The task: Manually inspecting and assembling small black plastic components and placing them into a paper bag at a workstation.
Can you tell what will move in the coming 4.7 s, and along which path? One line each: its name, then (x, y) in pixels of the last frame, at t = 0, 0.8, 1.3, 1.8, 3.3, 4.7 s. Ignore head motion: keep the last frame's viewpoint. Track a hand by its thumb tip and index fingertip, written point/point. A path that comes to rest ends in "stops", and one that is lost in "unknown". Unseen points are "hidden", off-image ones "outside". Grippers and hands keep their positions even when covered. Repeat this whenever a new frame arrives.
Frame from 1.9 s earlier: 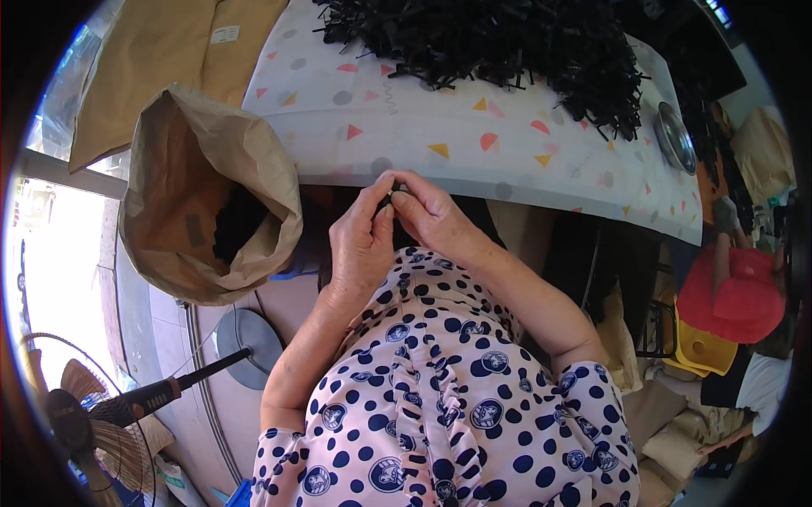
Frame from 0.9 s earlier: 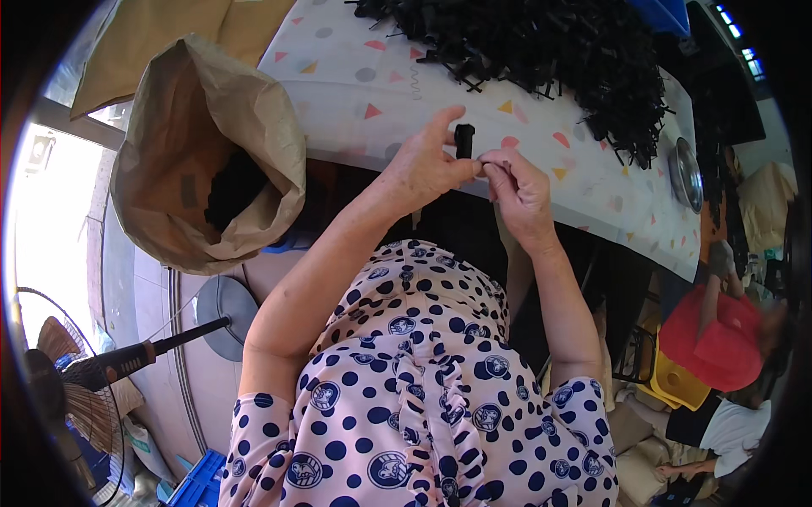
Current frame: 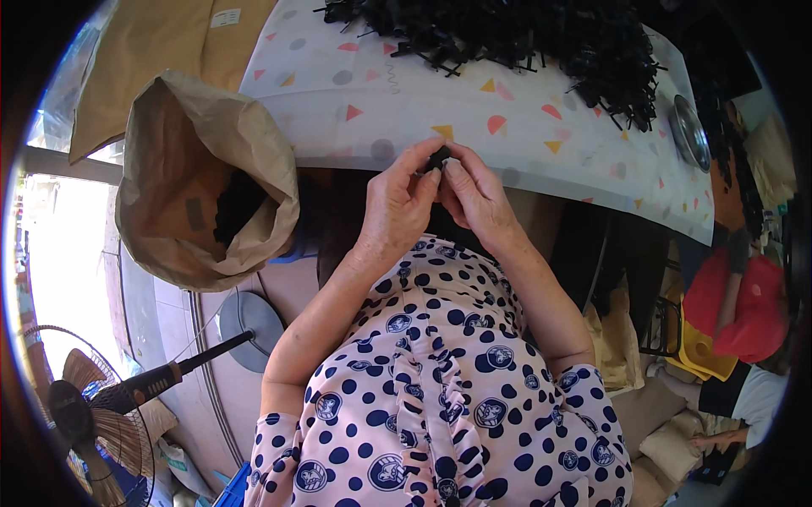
small black plastic part: (438, 158) (412, 155) (403, 173) (419, 184) (206, 193) hidden
small black plastic part: hidden hidden hidden hidden (457, 47) (428, 161)
small thin metal blade tool: hidden hidden (428, 178) (444, 167) hidden (453, 139)
left hand: (436, 173)/(438, 142) (407, 172)/(411, 141) (394, 176)/(400, 148) (428, 200)/(427, 169) (213, 193)/(199, 179) (434, 177)/(430, 150)
right hand: (451, 159)/(433, 147) (432, 166)/(416, 160) (436, 172)/(425, 171) (431, 174)/(423, 185) (446, 52)/(463, 40) (438, 146)/(428, 147)

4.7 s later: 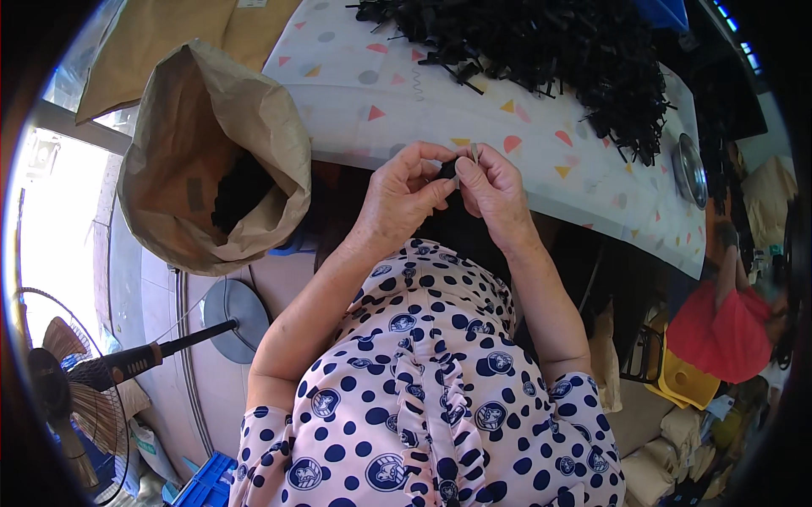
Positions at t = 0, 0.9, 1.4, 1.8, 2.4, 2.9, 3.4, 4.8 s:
small black plastic part: (448, 170) (431, 168) (418, 151) (442, 181) (422, 179) (400, 169) hidden hidden
small black plastic part: hidden hidden hidden hidden hidden hidden (482, 80) (440, 195)
small thin metal blade tool: (475, 152) (476, 158) (476, 161) (470, 160) (436, 180) hidden hidden hidden
left hand: (452, 186)/(451, 159) (426, 176)/(437, 149) (417, 158)/(417, 127) (438, 187)/(447, 158) (432, 198)/(429, 170) (403, 183)/(400, 160) (235, 176)/(225, 160) (445, 210)/(443, 186)
right hand: (461, 157)/(449, 157) (438, 171)/(431, 158) (456, 168)/(447, 160) (453, 171)/(446, 169) (441, 182)/(429, 189) (412, 168)/(406, 172) (489, 95)/(497, 91) (452, 198)/(447, 200)

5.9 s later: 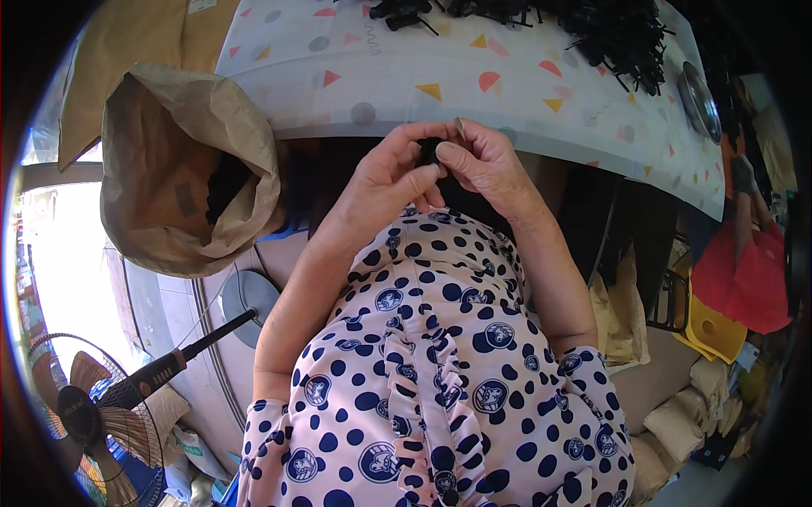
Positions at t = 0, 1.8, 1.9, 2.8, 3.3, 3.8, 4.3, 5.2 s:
small black plastic part: hidden (440, 53) (436, 61) (418, 136) (417, 135) (374, 117) (418, 154) (409, 139)
small thin metal blade tool: (459, 129) (468, 61) (466, 70) hidden hidden (436, 120) (447, 123) (448, 44)
left hand: (434, 163)/(447, 134) (378, 122)/(356, 67) (398, 118)/(379, 59) (421, 152)/(424, 116) (416, 148)/(414, 121) (369, 109)/(375, 93) (405, 154)/(431, 126) (403, 152)/(410, 120)
right hand: (437, 144)/(423, 135) (458, 73)/(468, 89) (456, 82)/(467, 98) (442, 133)/(431, 146) (424, 137)/(421, 141) (423, 121)/(412, 126) (430, 146)/(421, 145) (417, 133)/(399, 126)

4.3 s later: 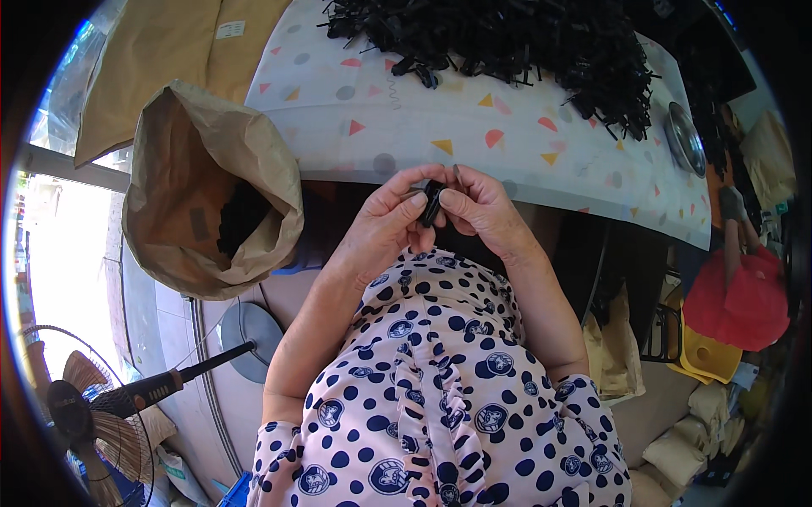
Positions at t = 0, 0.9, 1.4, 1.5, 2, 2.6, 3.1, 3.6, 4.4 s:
small black plastic part: (431, 202) (423, 188) (219, 201) hidden hidden hidden hidden hidden hidden
small black plastic part: hidden hidden (438, 77) (440, 76) (421, 139) (431, 183) (423, 190) (394, 169) (431, 189)
small thin metal blade tool: (457, 175) (458, 101) (458, 74) (454, 76) hidden hidden hidden (438, 178) (476, 169)
left hand: (422, 201)/(444, 178) (417, 200)/(426, 171) (223, 204)/(215, 180) (213, 203)/(201, 180) (410, 149)/(418, 130) (433, 200)/(432, 173) (417, 198)/(424, 172) (395, 177)/(392, 151) (418, 188)/(427, 165)
right hand: (442, 196)/(434, 194) (431, 183)/(414, 176) (445, 82)/(458, 78) (445, 86)/(460, 87) (432, 174)/(428, 166) (453, 193)/(437, 180) (428, 192)/(418, 179) (432, 185)/(424, 172) (456, 182)/(448, 177)

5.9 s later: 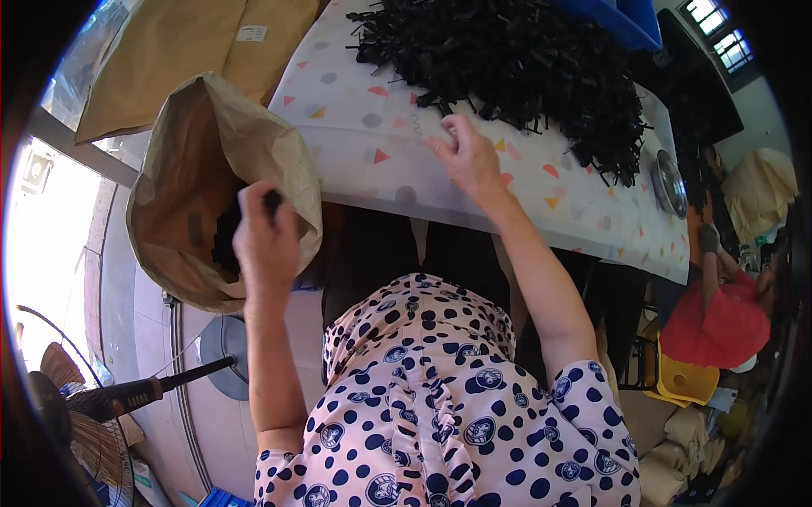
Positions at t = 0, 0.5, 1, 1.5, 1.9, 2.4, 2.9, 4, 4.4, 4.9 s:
small black plastic part: (272, 203) (238, 221) hidden hidden hidden hidden hidden hidden hidden hidden
small black plastic part: hidden (462, 118) (506, 111) (453, 242) (459, 268) (450, 238) (438, 236) (447, 248) (434, 243) (384, 213)
small thin metal blade tool: hidden hidden hidden hidden hidden (453, 240) hidden (473, 232) (444, 244) hidden
left hand: (283, 205)/(270, 190) (244, 225)/(243, 214) (263, 202)/(256, 188) (445, 229)/(456, 227) (457, 263)/(461, 250) (449, 252)/(453, 223) (433, 246)/(445, 223) (448, 266)/(455, 230) (440, 259)/(443, 234) (386, 222)/(382, 201)
right hand: (429, 142)/(447, 131) (472, 126)/(480, 121) (510, 118)/(516, 108) (475, 245)/(476, 232) (480, 270)/(475, 255) (459, 243)/(445, 221) (448, 231)/(435, 214) (456, 244)/(453, 248) (451, 248)/(439, 251) (406, 213)/(400, 213)

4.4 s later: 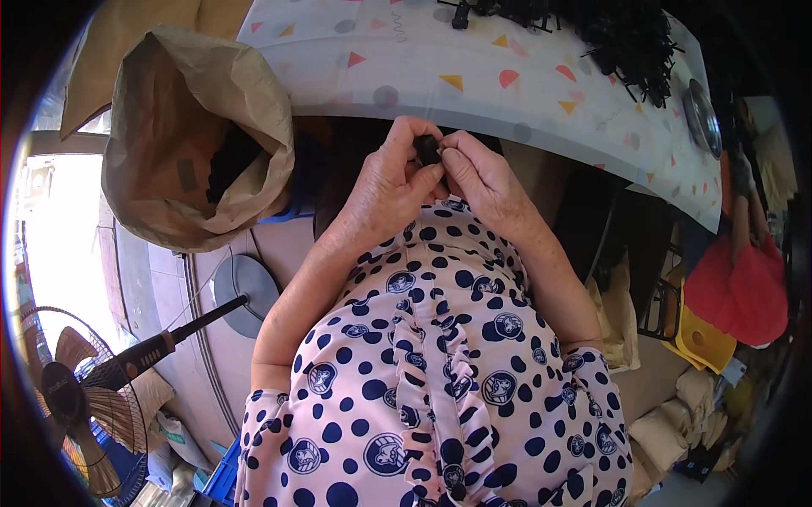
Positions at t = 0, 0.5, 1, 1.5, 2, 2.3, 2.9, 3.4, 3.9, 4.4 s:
small black plastic part: (428, 150) (365, 119) hidden hidden hidden hidden hidden hidden hidden hidden
small black plastic part: (461, 16) (461, 16) (465, 15) (426, 147) (416, 134) (410, 135) (379, 124) (394, 147) (386, 141) (376, 133)
small thin metal blade tool: (440, 151) hidden hidden hidden (422, 144) (415, 137) (423, 127) (431, 119) hidden hidden
left hand: (437, 169)/(438, 139) (369, 130)/(361, 105) (253, 126)/(235, 95) (408, 124)/(437, 127) (418, 156)/(421, 126) (404, 149)/(413, 122) (379, 136)/(376, 105) (389, 153)/(397, 118) (398, 162)/(397, 122) (380, 153)/(376, 121)
right hand: (448, 155)/(434, 159) (392, 117)/(388, 119) (460, 33)/(481, 22) (461, 145)/(443, 126) (428, 146)/(418, 123) (420, 137)/(404, 126) (419, 139)/(410, 120) (411, 135)/(407, 132) (409, 140)/(399, 151) (389, 136)/(381, 137)

